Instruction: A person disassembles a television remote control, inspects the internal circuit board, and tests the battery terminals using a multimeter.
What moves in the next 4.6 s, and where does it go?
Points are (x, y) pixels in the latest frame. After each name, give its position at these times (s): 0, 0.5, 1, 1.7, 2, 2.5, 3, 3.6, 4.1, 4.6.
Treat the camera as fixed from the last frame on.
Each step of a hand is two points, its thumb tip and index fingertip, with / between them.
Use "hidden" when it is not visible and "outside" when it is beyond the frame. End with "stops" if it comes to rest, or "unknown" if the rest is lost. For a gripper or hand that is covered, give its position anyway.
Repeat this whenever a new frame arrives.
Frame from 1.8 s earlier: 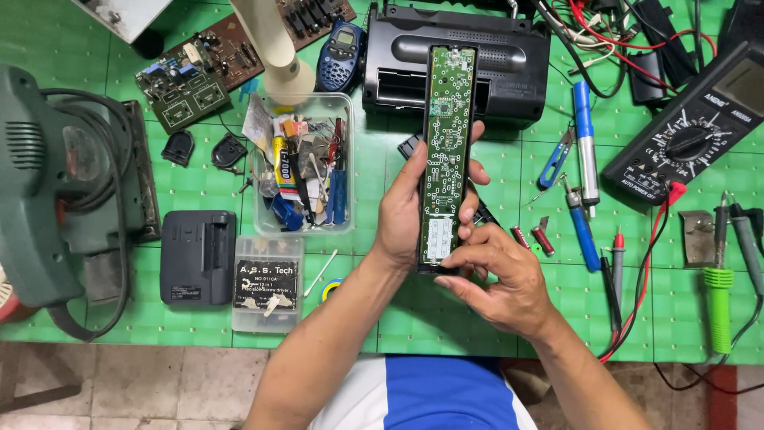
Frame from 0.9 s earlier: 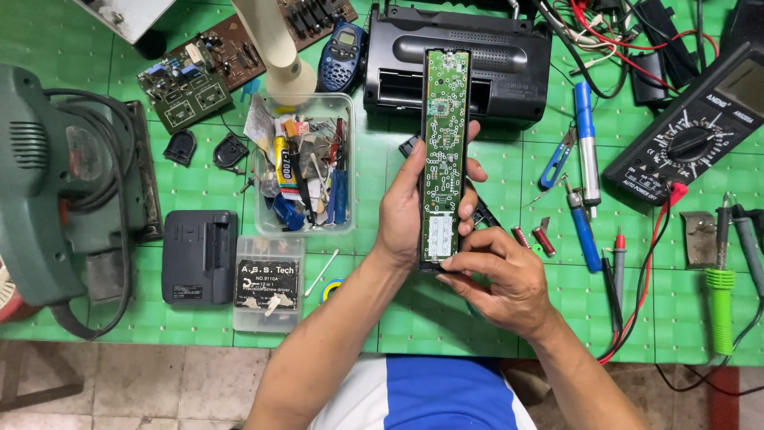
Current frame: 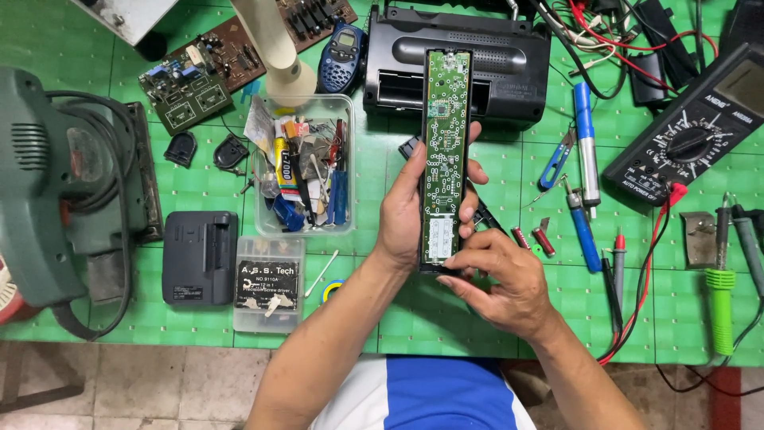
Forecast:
black remote control body with circuit board: (444, 161) (444, 162) (443, 161) (442, 162) (443, 163) (448, 161) (446, 161) (441, 157) (442, 154) (430, 149)
black remote back cover: (449, 189) (449, 189) (449, 189) (449, 189) (449, 189) (449, 189) (449, 189) (449, 189) (463, 196) (525, 165)
left hand: (422, 146)/(476, 128) (422, 147)/(476, 128) (421, 146)/(475, 128) (422, 146)/(474, 129) (422, 146)/(475, 129) (423, 150)/(479, 129) (424, 148)/(478, 128) (417, 147)/(470, 124) (425, 154)/(467, 129) (416, 150)/(454, 123)
right hand: (445, 272)/(448, 260) (445, 269)/(447, 265) (446, 267)/(446, 265) (447, 267)/(448, 267) (448, 266)/(448, 262) (446, 274)/(450, 258) (448, 272)/(447, 269) (523, 218)/(526, 200) (472, 237)/(488, 204) (515, 218)/(515, 207)

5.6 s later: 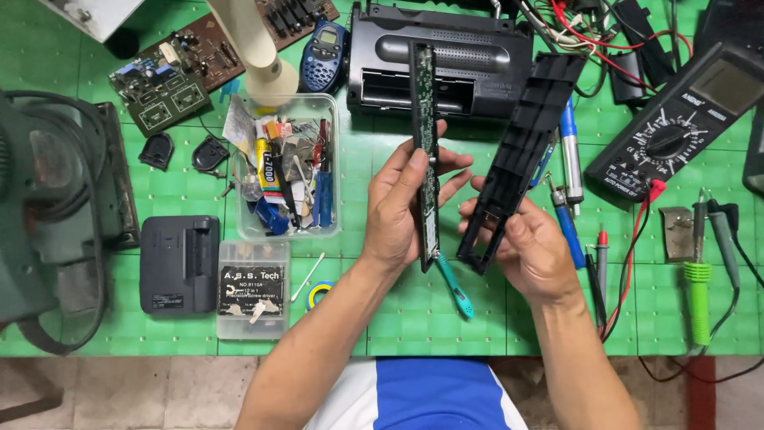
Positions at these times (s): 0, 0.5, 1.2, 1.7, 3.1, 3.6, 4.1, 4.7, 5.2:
black remote control body with circuit board: (426, 155) (441, 159) (443, 160) (444, 159) (447, 160) (449, 160) (447, 160) (439, 159) (433, 159)
black remote back cover: (522, 161) (511, 162) (494, 162) (485, 163) (480, 165) (476, 166) (471, 165) (465, 164) (462, 164)
left hand: (423, 152)/(440, 125) (446, 170)/(448, 128) (449, 174)/(450, 131) (453, 173)/(451, 135) (454, 174)/(451, 136) (454, 173)/(451, 133) (453, 173)/(449, 135) (444, 166)/(450, 141) (439, 162)/(457, 146)
right hand: (512, 222)/(480, 185) (485, 227)/(477, 182) (472, 219)/(469, 183) (473, 223)/(466, 185) (469, 226)/(462, 189) (462, 224)/(461, 188) (459, 226)/(462, 190) (440, 222)/(454, 182) (429, 223)/(449, 184)

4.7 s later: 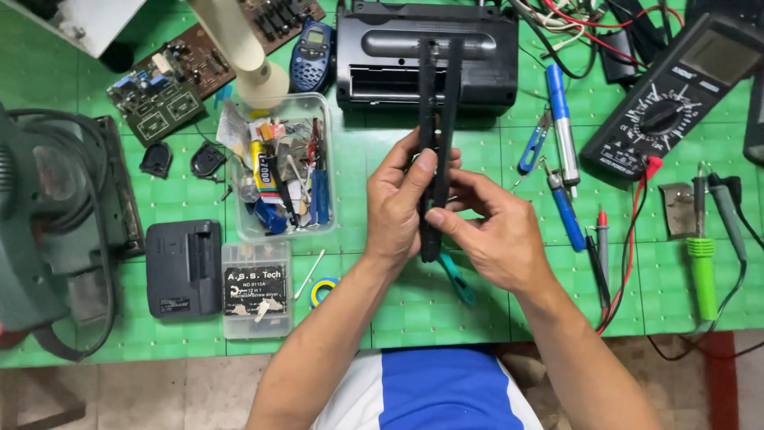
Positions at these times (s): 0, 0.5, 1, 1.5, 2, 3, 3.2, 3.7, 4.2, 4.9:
black remote control body with circuit board: (426, 148) (420, 148) (426, 150) (444, 167) (436, 157) (428, 167) (428, 167) (422, 164) (427, 158) (436, 162)
black remote back cover: (445, 148) (434, 149) (427, 149) (445, 167) (437, 157) (429, 167) (429, 167) (423, 164) (429, 158) (436, 162)
left hand: (430, 154)/(436, 130) (426, 150)/(444, 134) (412, 154)/(450, 132) (414, 197)/(470, 160) (413, 158)/(469, 137) (412, 142)/(454, 149) (413, 141)/(454, 153) (405, 140)/(450, 151) (443, 156)/(450, 142) (450, 167)/(461, 125)
right hand: (432, 211)/(444, 170) (420, 212)/(439, 172) (463, 221)/(465, 198) (431, 278)/(425, 254) (428, 276)/(424, 257) (437, 248)/(424, 262) (437, 248)/(427, 264) (434, 252)/(419, 255) (440, 249)/(432, 254) (456, 228)/(446, 253)

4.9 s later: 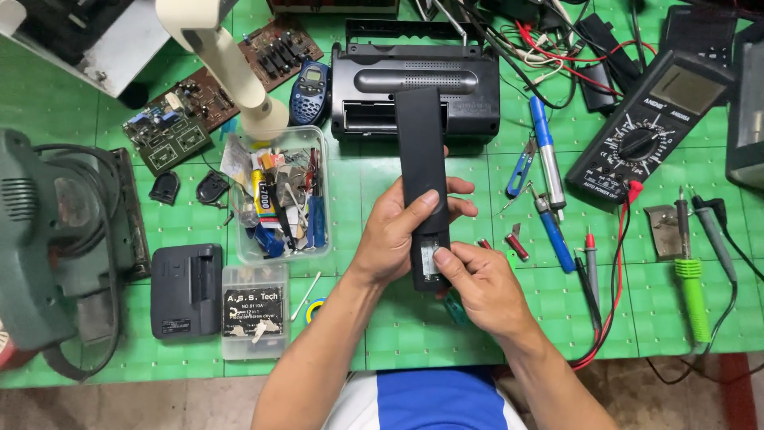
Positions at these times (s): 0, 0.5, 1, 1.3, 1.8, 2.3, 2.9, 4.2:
black remote control body with circuit board: (424, 189) (428, 188) (428, 191) (426, 189) (421, 184) (416, 181) (416, 181) (406, 178)
black remote back cover: (424, 189) (428, 188) (428, 191) (426, 189) (421, 184) (416, 181) (416, 181) (406, 178)
left hand: (435, 194)/(446, 155) (437, 193)/(451, 175) (438, 192)/(451, 183) (434, 191)/(449, 180) (429, 190)/(442, 175) (425, 184)/(440, 169) (423, 185)/(435, 172) (401, 173)/(423, 166)
right hand: (445, 250)/(436, 275) (445, 233)/(431, 245) (447, 233)/(434, 236) (416, 262)/(419, 245) (418, 253)/(419, 257) (416, 262)/(414, 260) (417, 278)/(414, 279) (487, 262)/(494, 237)

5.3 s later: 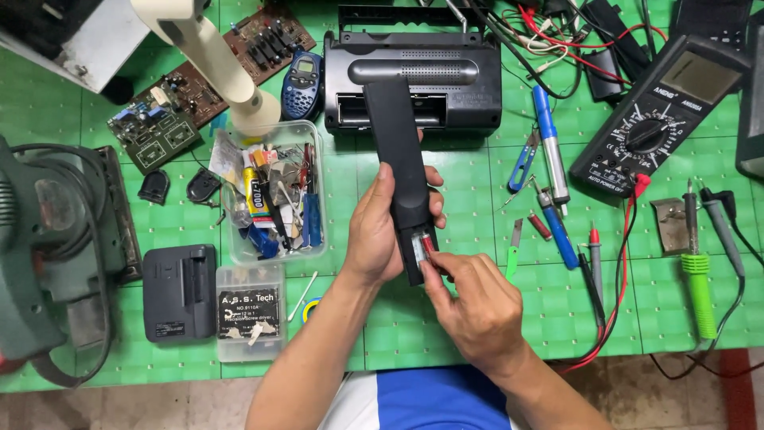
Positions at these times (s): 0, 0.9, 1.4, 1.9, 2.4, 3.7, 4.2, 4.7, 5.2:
black remote control body with circuit board: (405, 182) (411, 185) (417, 186) (425, 190) (416, 184) (416, 186) stops
black remote back cover: (405, 182) (411, 185) (417, 186) (425, 190) (416, 184) (416, 186) stops
small red battery: (540, 226) (540, 226) (540, 226) (540, 226) hidden (495, 246) (484, 240) (443, 260) (426, 257)
left hand: (384, 166)/(417, 135) (393, 169)/(424, 141) (397, 171)/(433, 143) (408, 170)/(451, 154) (386, 164)/(446, 170) (394, 167)/(447, 179) (397, 171)/(440, 161) (399, 169)/(439, 166) (398, 169)/(447, 189)
right hand: (425, 263)/(433, 256) (440, 279)/(437, 259) (434, 282)/(454, 240) (434, 277)/(436, 263) (520, 238)/(524, 218) (505, 246)/(496, 218) (496, 252)/(486, 240) (456, 259)/(453, 247) (428, 257)/(425, 241)

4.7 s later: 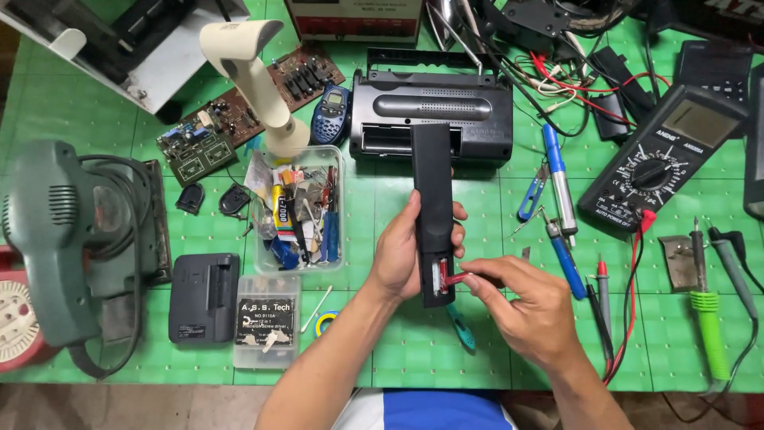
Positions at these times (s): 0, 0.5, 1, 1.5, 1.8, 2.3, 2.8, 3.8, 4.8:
black remote control body with circuit board: (434, 214) (434, 214) (436, 216) (438, 216) (433, 213) (434, 210) (446, 225) (430, 253) (435, 255)
small red battery: (455, 279) (439, 275) (438, 268) (435, 264) (433, 262) hidden hidden hidden hidden
left hand: (417, 194)/(454, 192) (416, 193)/(461, 214) (416, 194)/(460, 217) (419, 195)/(463, 219) (413, 191)/(459, 214) (428, 199)/(448, 202) (417, 193)/(428, 172) (414, 195)/(421, 194) (425, 202)/(434, 202)
right hand: (467, 279)/(464, 268) (440, 276)/(438, 261) (436, 278)/(439, 261) (440, 286)/(439, 263) (439, 293)/(430, 275) (429, 290)/(458, 242) (456, 277)/(451, 249) (442, 302)/(434, 277) (440, 307)/(431, 287)

